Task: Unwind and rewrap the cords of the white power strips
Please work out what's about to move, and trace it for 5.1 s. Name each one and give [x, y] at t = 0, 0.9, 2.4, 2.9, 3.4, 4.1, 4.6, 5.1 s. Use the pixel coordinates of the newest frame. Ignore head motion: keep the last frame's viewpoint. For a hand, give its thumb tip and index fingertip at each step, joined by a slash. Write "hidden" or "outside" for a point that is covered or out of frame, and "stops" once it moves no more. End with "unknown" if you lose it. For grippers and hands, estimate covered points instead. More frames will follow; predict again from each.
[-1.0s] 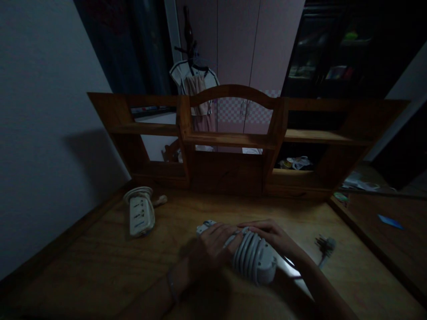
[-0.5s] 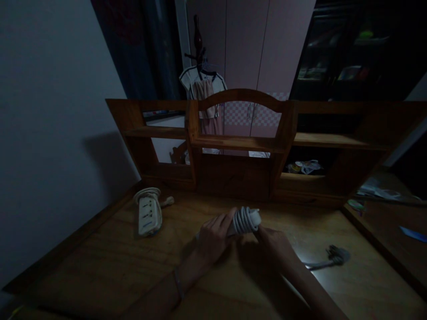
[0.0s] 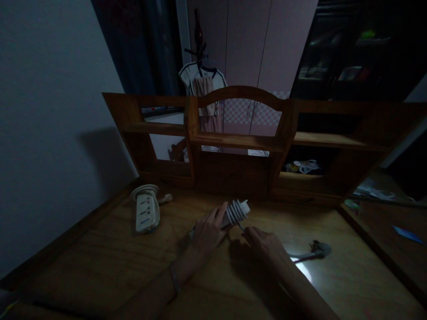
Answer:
white power strip with blue sockets and grey cord: [222, 220] [224, 239] [238, 271] [244, 280] [228, 236] [234, 243] [242, 238] [248, 230]
left hand: [231, 225]/[227, 203] [233, 220]/[236, 230] [255, 263]/[254, 260] [258, 286]/[259, 272] [235, 219]/[238, 226] [237, 222]/[241, 232] [240, 225]/[241, 216] [253, 250]/[236, 207]
right hand: [246, 237]/[247, 239] [252, 246]/[250, 238] [253, 241]/[256, 236] [260, 227]/[261, 218] [258, 224]/[259, 204] [245, 235]/[248, 211] [252, 232]/[255, 211] [256, 232]/[259, 212]

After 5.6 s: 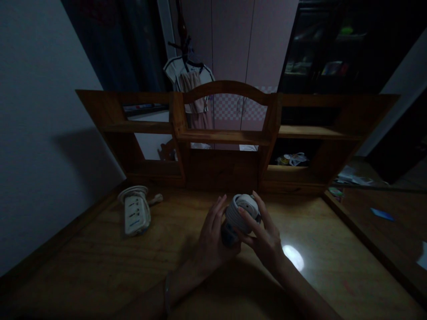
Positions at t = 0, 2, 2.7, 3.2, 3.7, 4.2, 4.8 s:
white power strip with blue sockets and grey cord: [238, 221] [218, 237] [229, 275] [222, 239] [221, 236] stops
right hand: [240, 227]/[240, 211] [243, 231]/[237, 223] [235, 233]/[235, 231] [245, 213]/[244, 198] [235, 227]/[243, 199] [238, 226]/[238, 205] [236, 225]/[238, 202]

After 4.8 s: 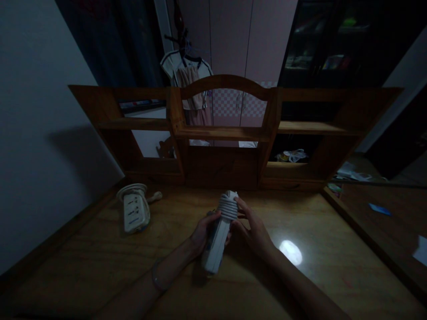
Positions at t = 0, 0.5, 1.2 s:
white power strip with blue sockets and grey cord: [220, 232] [217, 223] [218, 224]
left hand: [220, 211]/[231, 224] [215, 206]/[225, 213] [215, 205]/[226, 211]
right hand: [236, 222]/[238, 199] [229, 232]/[234, 202] [230, 231]/[234, 201]

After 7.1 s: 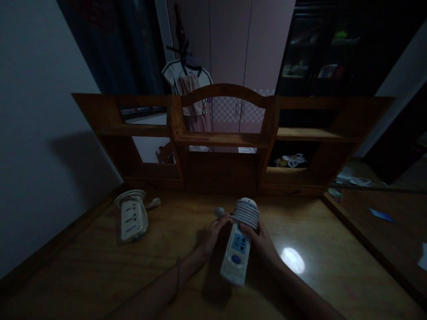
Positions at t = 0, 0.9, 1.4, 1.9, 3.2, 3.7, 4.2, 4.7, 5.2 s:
white power strip with blue sockets and grey cord: [240, 242] [243, 245] [252, 245] [252, 246] [264, 247] [263, 245] [258, 249] [257, 247] [256, 246]
left hand: [227, 216]/[233, 223] [228, 218]/[235, 223] [231, 220]/[234, 218] [231, 217]/[235, 215] [239, 236]/[238, 227] [239, 234]/[234, 223] [241, 244]/[241, 233] [239, 238]/[243, 232] [238, 236]/[245, 229]
right hand: [244, 223]/[245, 214] [248, 222]/[246, 212] [255, 221]/[254, 212] [251, 226]/[257, 214] [258, 218]/[253, 233] [257, 217]/[253, 232] unknown

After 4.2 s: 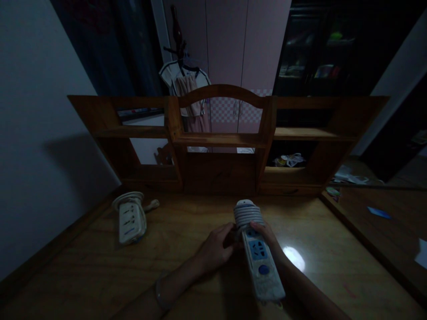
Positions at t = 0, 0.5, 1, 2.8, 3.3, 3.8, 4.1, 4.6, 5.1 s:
white power strip with blue sockets and grey cord: [258, 249] [256, 247] [255, 246] [252, 239] [255, 231] [237, 231] [229, 228] [226, 227] [233, 233]
left hand: [240, 245]/[240, 234] [238, 238]/[242, 232] [237, 236]/[244, 230] [237, 238]/[244, 217] [256, 268]/[243, 220] [248, 244]/[242, 223] [236, 230]/[235, 227] [232, 224]/[233, 226] [238, 233]/[236, 230]

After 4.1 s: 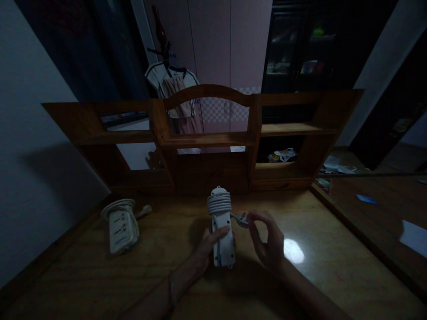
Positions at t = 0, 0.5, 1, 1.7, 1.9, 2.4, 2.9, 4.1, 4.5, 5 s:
white power strip with blue sockets and grey cord: [222, 228] [219, 226] [226, 232] [227, 238] [228, 240] [233, 245] [240, 247] [251, 260] stops
left hand: [229, 228]/[229, 225] [225, 223]/[226, 224] [231, 231]/[230, 228] [231, 234]/[237, 236] [230, 236]/[240, 233] [240, 245]/[235, 223] [234, 233]/[232, 214] [235, 236]/[239, 230] [235, 235]/[239, 228] [226, 222]/[236, 225]
right hand: [249, 229]/[247, 214] [238, 224]/[236, 216] [242, 224]/[240, 220] [242, 222]/[244, 218] [240, 224]/[252, 196] [235, 228]/[245, 199] [248, 213]/[248, 201] [240, 220]/[234, 212] [238, 221]/[234, 218] [237, 223]/[234, 218]

